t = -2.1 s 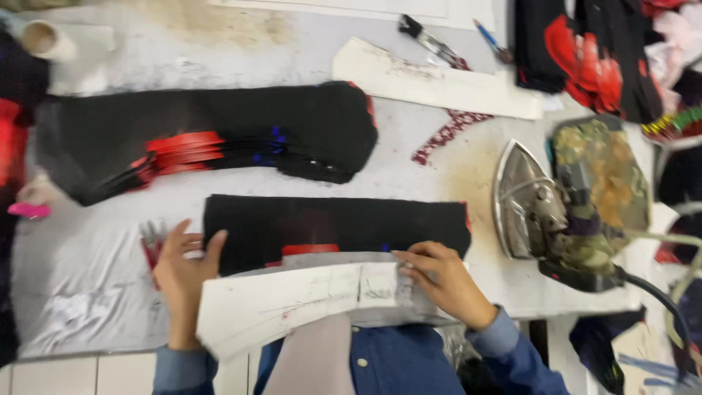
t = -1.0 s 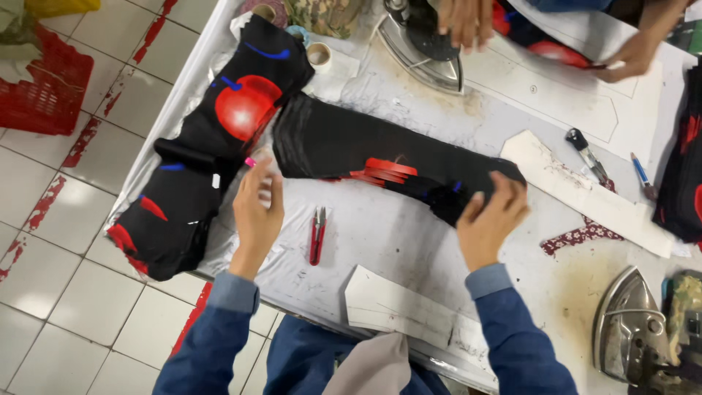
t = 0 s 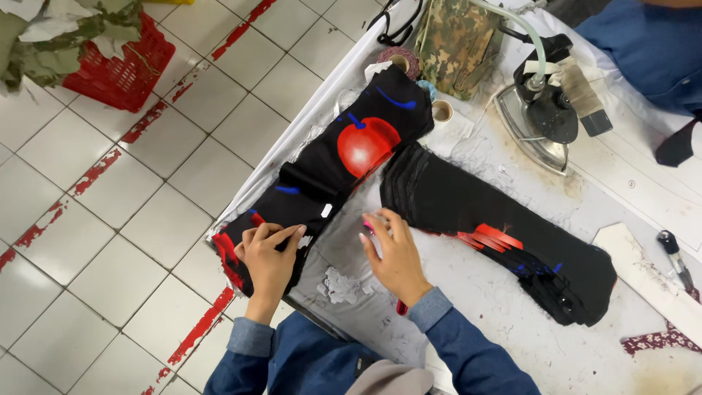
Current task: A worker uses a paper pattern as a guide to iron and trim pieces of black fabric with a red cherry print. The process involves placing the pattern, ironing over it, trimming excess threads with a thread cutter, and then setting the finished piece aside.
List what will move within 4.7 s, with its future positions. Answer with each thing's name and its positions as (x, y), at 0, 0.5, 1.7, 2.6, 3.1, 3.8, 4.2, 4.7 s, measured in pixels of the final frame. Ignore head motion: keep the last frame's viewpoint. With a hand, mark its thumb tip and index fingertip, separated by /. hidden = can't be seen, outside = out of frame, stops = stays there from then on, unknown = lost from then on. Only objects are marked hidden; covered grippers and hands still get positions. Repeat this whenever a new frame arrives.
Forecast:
black cherry-print fabric piece: (335, 170) (363, 215) (372, 263) (377, 264) (377, 266) (381, 268) (381, 270) (382, 276)
left hand: (300, 236)/(298, 236) (369, 344)/(352, 261) (411, 345)/(393, 357) (424, 360)/(408, 372) (426, 363)/(418, 373) (424, 363)/(421, 374) (428, 364)/(409, 376) (431, 370)/(406, 379)
right hand: (364, 242)/(365, 223) (358, 313)/(330, 312) (430, 338)/(425, 333) (433, 362)/(431, 349) (445, 363)/(436, 354) (439, 376)/(438, 357) (444, 354)/(435, 356) (438, 354)/(431, 361)

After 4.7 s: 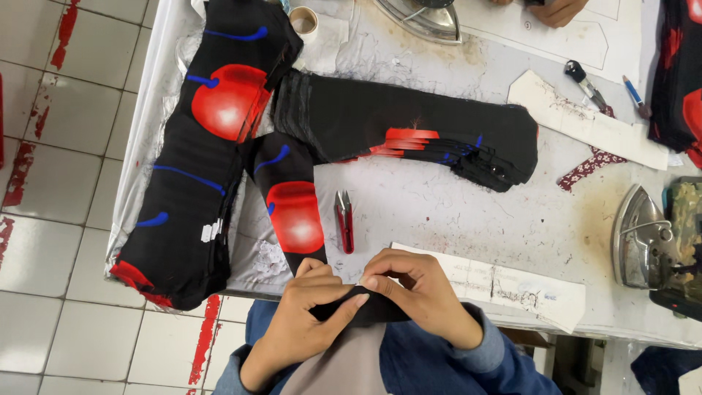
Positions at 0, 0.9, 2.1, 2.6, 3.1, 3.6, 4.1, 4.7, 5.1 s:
black cherry-print fabric piece: (297, 230) (291, 231) (27, 317) (155, 324) (301, 332) (445, 297) (536, 271) (483, 239) (496, 240)
white paper pattern with markings: (489, 282) (489, 282) (489, 282) (489, 282) (489, 282) (483, 297) (493, 299) stops
left hand: (367, 302)/(346, 322) (359, 308)/(351, 319) outside unknown
right hand: (366, 284)/(365, 293) (366, 291)/(358, 298) (299, 251)/(300, 250) outside (591, 328)/(556, 305) (474, 297)/(491, 282) (629, 277)/(625, 267) (601, 295)/(594, 281) (586, 251)/(585, 262)

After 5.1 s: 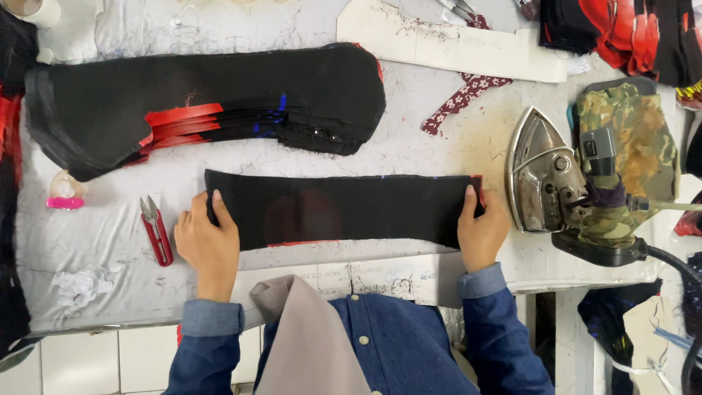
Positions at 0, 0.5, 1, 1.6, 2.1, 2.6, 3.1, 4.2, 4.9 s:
black cherry-print fabric piece: (344, 208) (344, 207) (336, 207) (344, 182) stops
white paper pattern with markings: (347, 278) (347, 278) (347, 278) (344, 281) (338, 204) (341, 209) (341, 209) (347, 206) (342, 210)
left hand: (217, 201)/(211, 205) (217, 200)/(209, 211) (202, 201)/(196, 214) (215, 252)/(196, 265) (199, 209)/(196, 232) (270, 247)/(248, 242) (254, 249)/(250, 233) (271, 245)/(273, 230) (248, 249)/(243, 230)
right hand: (473, 196)/(475, 209) (477, 194)/(480, 210) (495, 242)/(499, 239) (459, 269)/(477, 266) (469, 216)/(475, 210) (461, 212)/(470, 209) (462, 212)/(473, 209) (453, 250)/(456, 230) (451, 249)/(452, 232)

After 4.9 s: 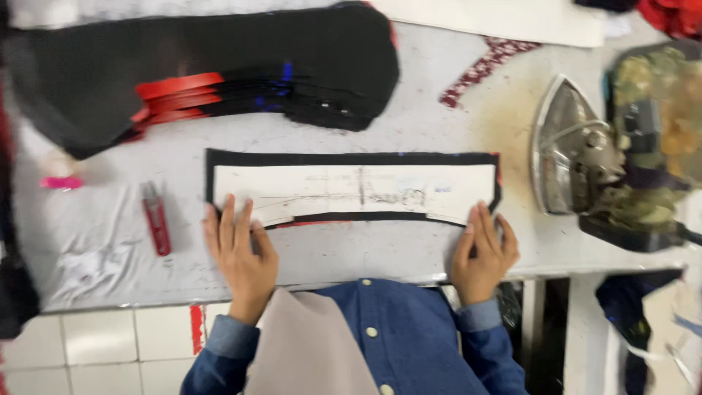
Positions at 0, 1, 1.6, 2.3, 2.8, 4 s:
red thread cutter: (156, 218) (156, 218) (151, 212) (463, 261) (428, 233) (333, 251)
left hand: (259, 228)/(254, 208) (229, 246)/(233, 222) (162, 232)/(153, 226) (428, 234)/(438, 209) (425, 229)/(438, 208) (290, 228)/(294, 212)
right hand: (472, 232)/(474, 214) (469, 233)/(472, 216) (509, 248)/(524, 230) (478, 253)/(441, 259) (434, 234)/(414, 254) (342, 247)/(322, 274)

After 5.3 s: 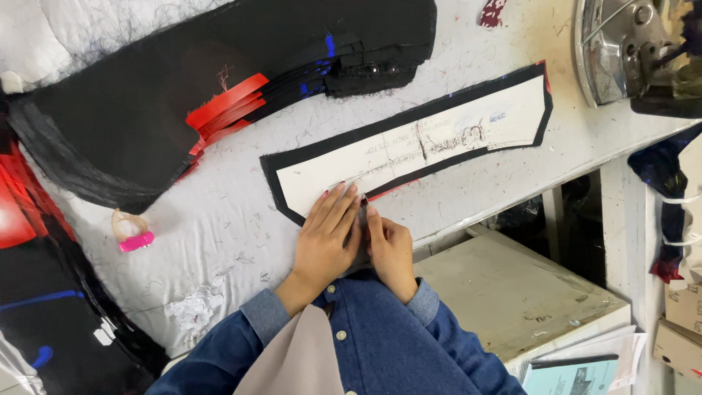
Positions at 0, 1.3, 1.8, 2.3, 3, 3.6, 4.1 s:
red thread cutter: (366, 225) (298, 242) stops
steam iron with camouflage-wrapped handle: (647, 49) (647, 49) (647, 49) (627, 77) (528, 163) (559, 178) (481, 219)
left hand: (359, 221)/(362, 202) (437, 193)/(445, 177) (466, 161)/(446, 150) (468, 152)/(445, 152) (428, 190)/(392, 175) (412, 180)/(387, 177) (361, 203)/(358, 189)
right hand: (372, 217)/(367, 246) (491, 172)/(488, 166) (543, 105)/(547, 96) (655, 79)/(635, 63) (500, 198)/(502, 165) (536, 181)/(542, 150) (451, 211)/(453, 174)

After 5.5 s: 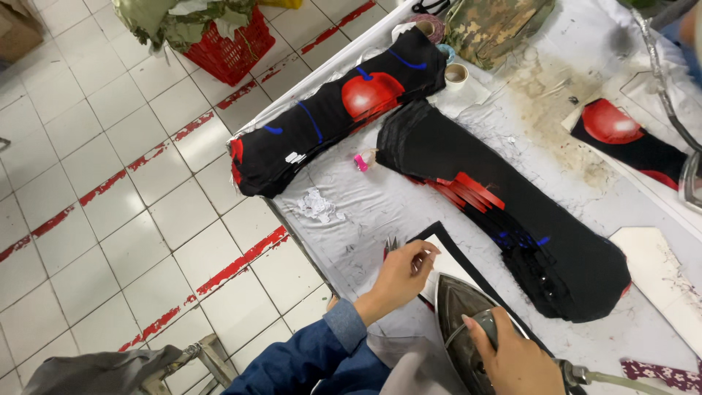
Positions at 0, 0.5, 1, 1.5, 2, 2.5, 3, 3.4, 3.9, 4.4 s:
black cherry-print fabric piece: (490, 291) (490, 291) (490, 291) (490, 291) (502, 334) (527, 292) (500, 183) stops
black cherry-print fabric piece: (338, 115) (338, 115) (338, 115) (338, 115) (338, 115) (338, 115) (338, 115) (338, 115) (334, 106) (330, 100)
white paper pattern with markings: (474, 287) (474, 287) (505, 337) (527, 333) outside (479, 379) stops
steam iron with camouflage-wrapped handle: (480, 335) outside outside outside outside outside outside outside hidden hidden
left hand: (432, 263)/(439, 260) (451, 317)/(454, 286) (422, 298)/(433, 279) (397, 296)/(429, 264) (429, 266)/(415, 236) (449, 195)/(437, 205) (406, 119)/(398, 98) (315, 213)/(323, 203) (277, 167)/(277, 169) (296, 161)/(298, 160)

